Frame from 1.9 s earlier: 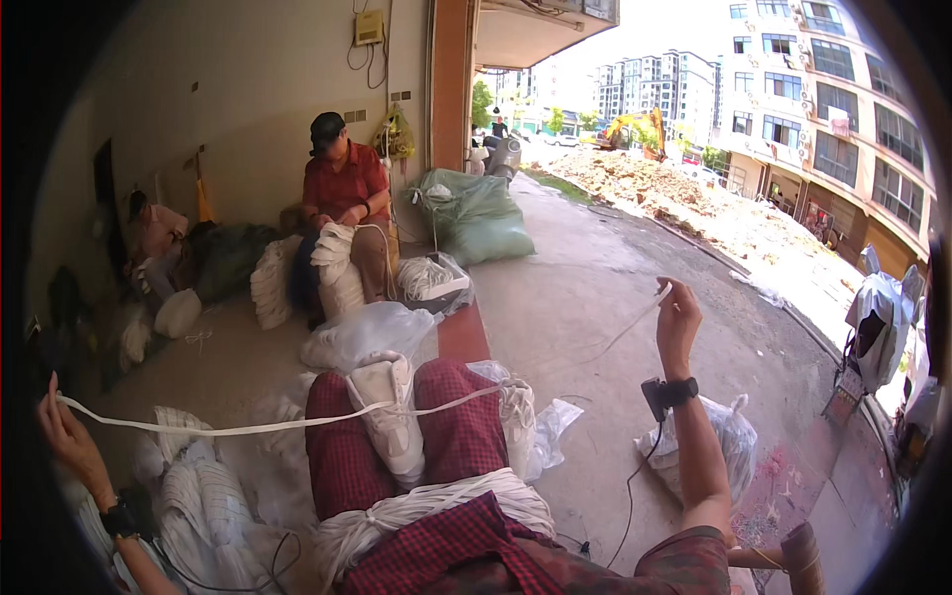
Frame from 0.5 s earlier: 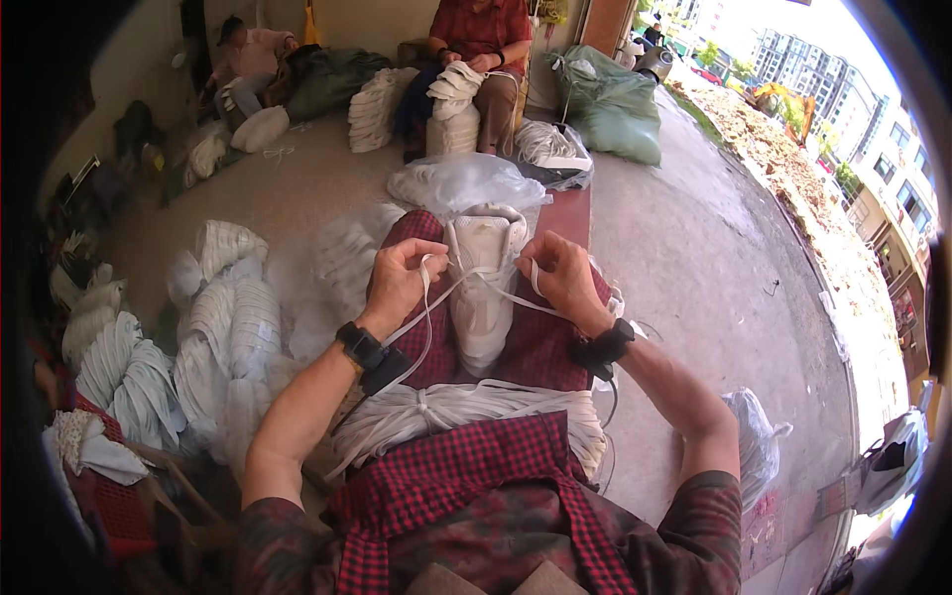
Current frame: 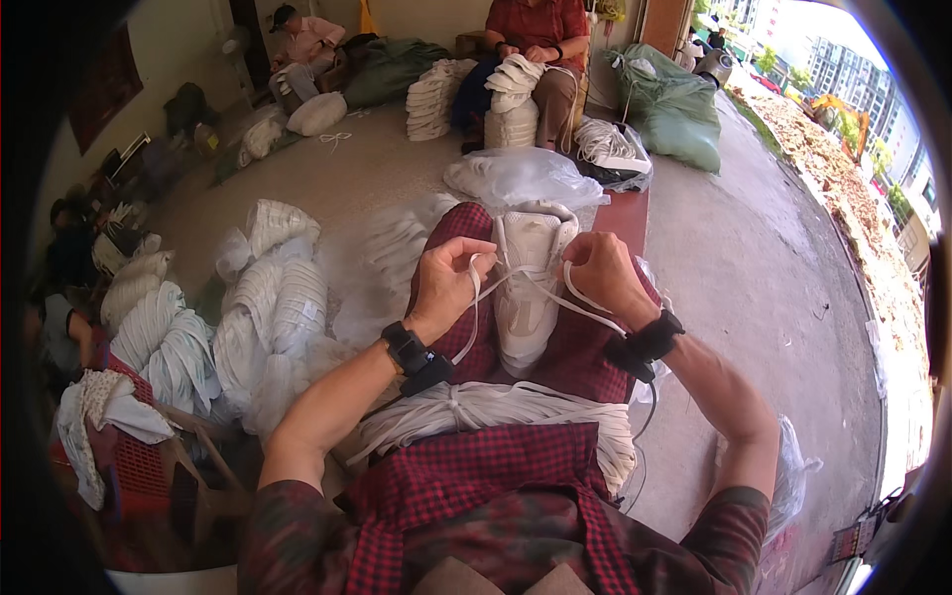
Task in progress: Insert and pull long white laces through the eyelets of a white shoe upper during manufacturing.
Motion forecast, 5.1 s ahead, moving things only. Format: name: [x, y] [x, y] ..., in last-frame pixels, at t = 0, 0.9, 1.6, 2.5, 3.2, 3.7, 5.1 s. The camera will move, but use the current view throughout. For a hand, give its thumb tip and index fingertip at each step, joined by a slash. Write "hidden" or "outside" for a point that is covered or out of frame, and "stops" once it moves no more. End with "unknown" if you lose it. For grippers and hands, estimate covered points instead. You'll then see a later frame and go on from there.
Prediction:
white shoelace: [521, 274] [520, 272] [523, 274] [497, 274] [564, 271] [562, 278] [527, 285]
left hand: [491, 256]/[492, 253] [491, 253]/[486, 251] [497, 260]/[497, 251] [489, 262]/[498, 252] [575, 248]/[574, 253] [568, 248]/[569, 249] [499, 256]/[501, 253]
right hand: [561, 269]/[571, 267] [562, 271]/[562, 264] [568, 271]/[565, 263] [525, 254]/[523, 235] [610, 244]/[619, 230] [601, 244]/[608, 229] [534, 228]/[535, 213]

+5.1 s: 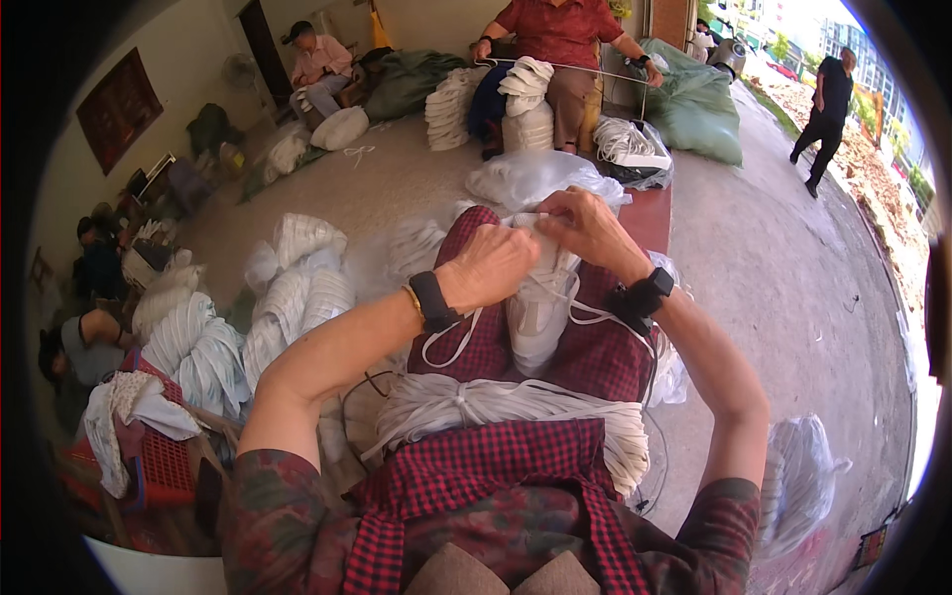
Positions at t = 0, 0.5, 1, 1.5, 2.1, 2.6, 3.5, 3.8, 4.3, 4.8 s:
white shoelace: [541, 283] [541, 272] [582, 283] [539, 272] [550, 268] [564, 284] [506, 266] [506, 266] [604, 277] [596, 266]
white shoe upper: [538, 295] [532, 290] [546, 292] [535, 297] [546, 281] [539, 288] [531, 295] [529, 297] [560, 291] [537, 285]
left hand: [513, 255]/[515, 252] [526, 252]/[523, 255] [540, 260]/[537, 247] [523, 259]/[527, 252] [509, 234]/[512, 228] [546, 265]/[552, 259] [410, 231]/[411, 228] [453, 232]/[453, 233] [594, 254]/[596, 234] [586, 247]/[582, 244]
right hand: [545, 225]/[546, 211] [549, 220]/[550, 209] [564, 223]/[564, 207] [552, 260]/[542, 246] [694, 231]/[690, 225] [577, 277]/[569, 245] [522, 224]/[516, 214] [498, 236]/[504, 235] [629, 281]/[635, 294] [638, 237]/[632, 250]

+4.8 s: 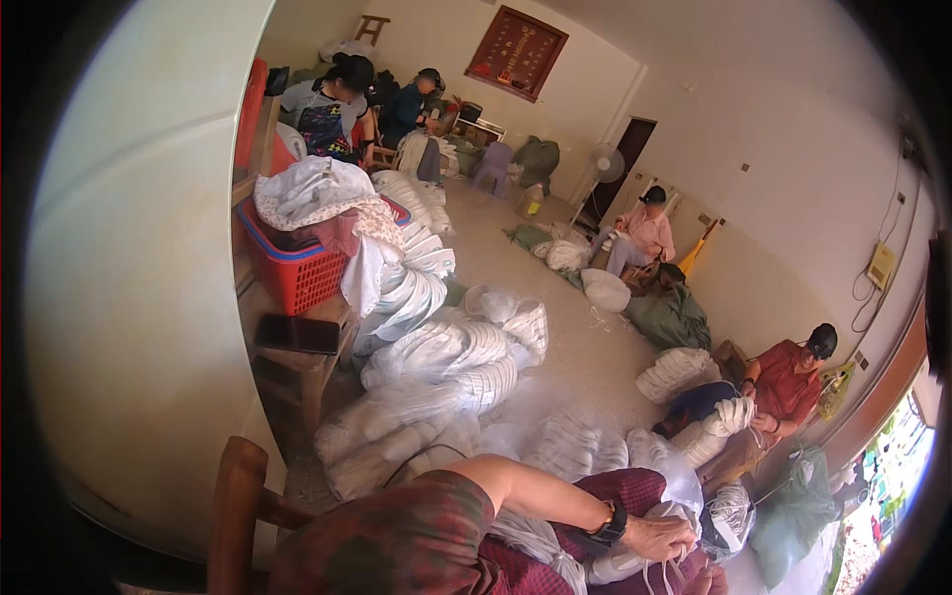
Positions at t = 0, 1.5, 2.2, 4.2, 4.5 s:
white shoelace: [672, 568] [635, 555] [637, 549] [615, 512] [648, 536]
left hand: [680, 555]/[678, 551] [613, 545]/[602, 540] [663, 517]/[681, 507] [585, 419]/[596, 408] [732, 541]/[758, 500]
right hand: [709, 574]/[696, 577] [669, 554]/[672, 552] [663, 546]/[661, 544] outside unknown

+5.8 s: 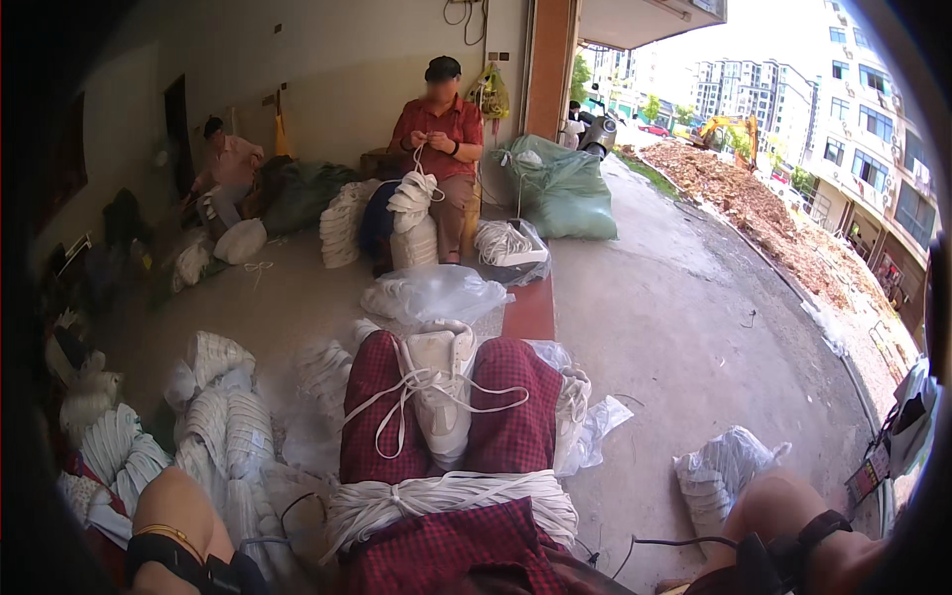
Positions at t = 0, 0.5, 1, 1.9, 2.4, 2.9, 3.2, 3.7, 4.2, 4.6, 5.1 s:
left hand: [181, 579]/[187, 549] [174, 553]/[177, 515] [132, 560]/[110, 516] unknown

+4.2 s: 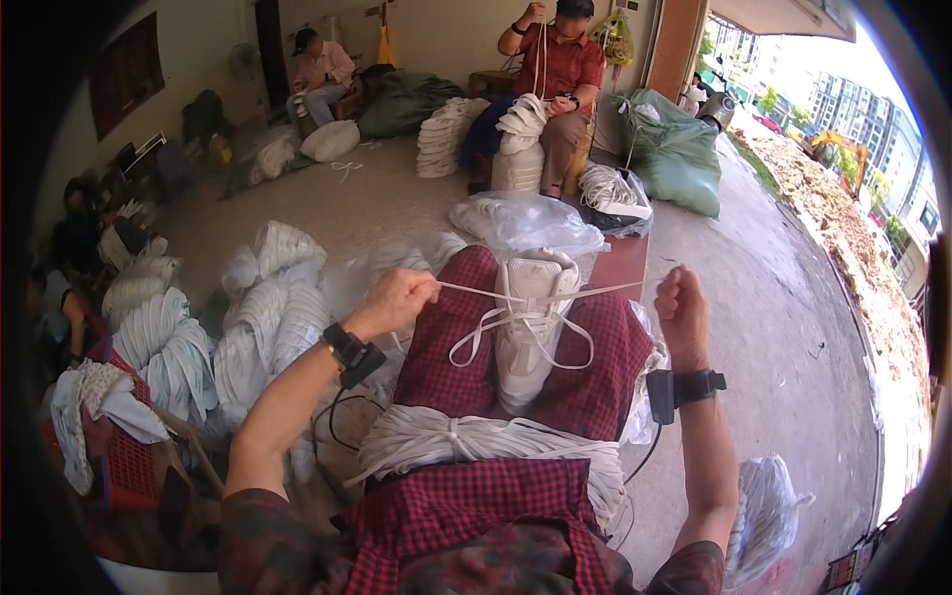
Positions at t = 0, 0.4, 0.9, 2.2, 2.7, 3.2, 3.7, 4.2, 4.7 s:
left hand: [429, 286]/[427, 298] [389, 276]/[388, 262] [485, 305]/[494, 289] [510, 322]/[516, 310] [518, 322]/[516, 313] [494, 288]/[486, 284] [496, 294]/[487, 297] [448, 269]/[442, 278] [466, 284]/[470, 274]
right hand: [686, 268]/[679, 283] [696, 305]/[694, 304] [560, 323]/[556, 312] [550, 333]/[547, 325] [561, 333]/[564, 322] [576, 332]/[577, 321] [554, 330]/[555, 318] [557, 321]/[542, 303] [572, 308]/[550, 287]

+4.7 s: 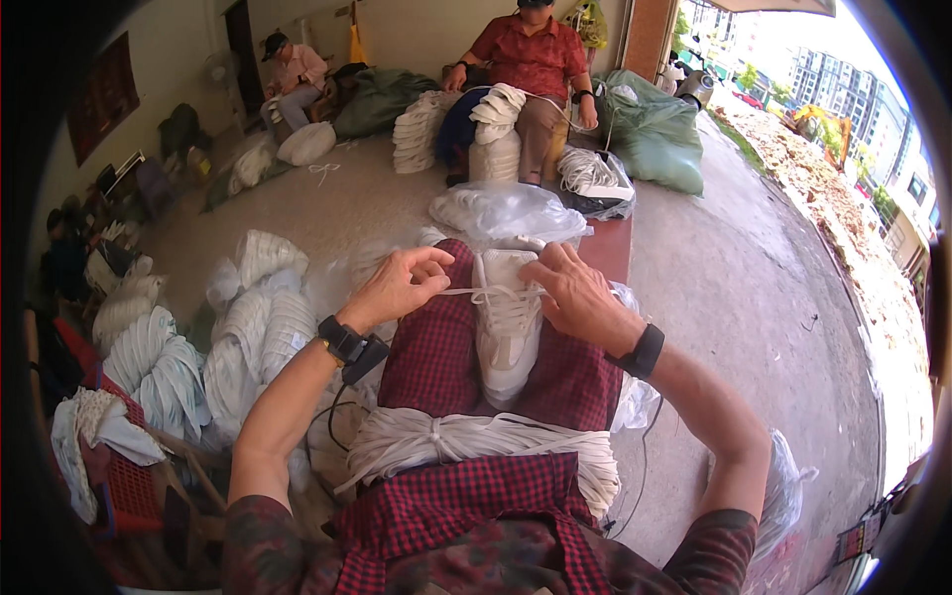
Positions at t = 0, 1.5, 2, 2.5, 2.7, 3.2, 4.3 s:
left hand: [443, 280]/[447, 270] [481, 307]/[478, 306] [494, 305]/[494, 288] [486, 306]/[485, 300] [473, 286]/[475, 279] [484, 293]/[489, 283] [492, 316]/[501, 305]
right hand: [553, 297]/[529, 277] [532, 299]/[529, 289] [536, 284]/[529, 274] [535, 285]/[529, 278] [536, 289]/[535, 280] [514, 299]/[514, 292] [525, 305]/[510, 301]

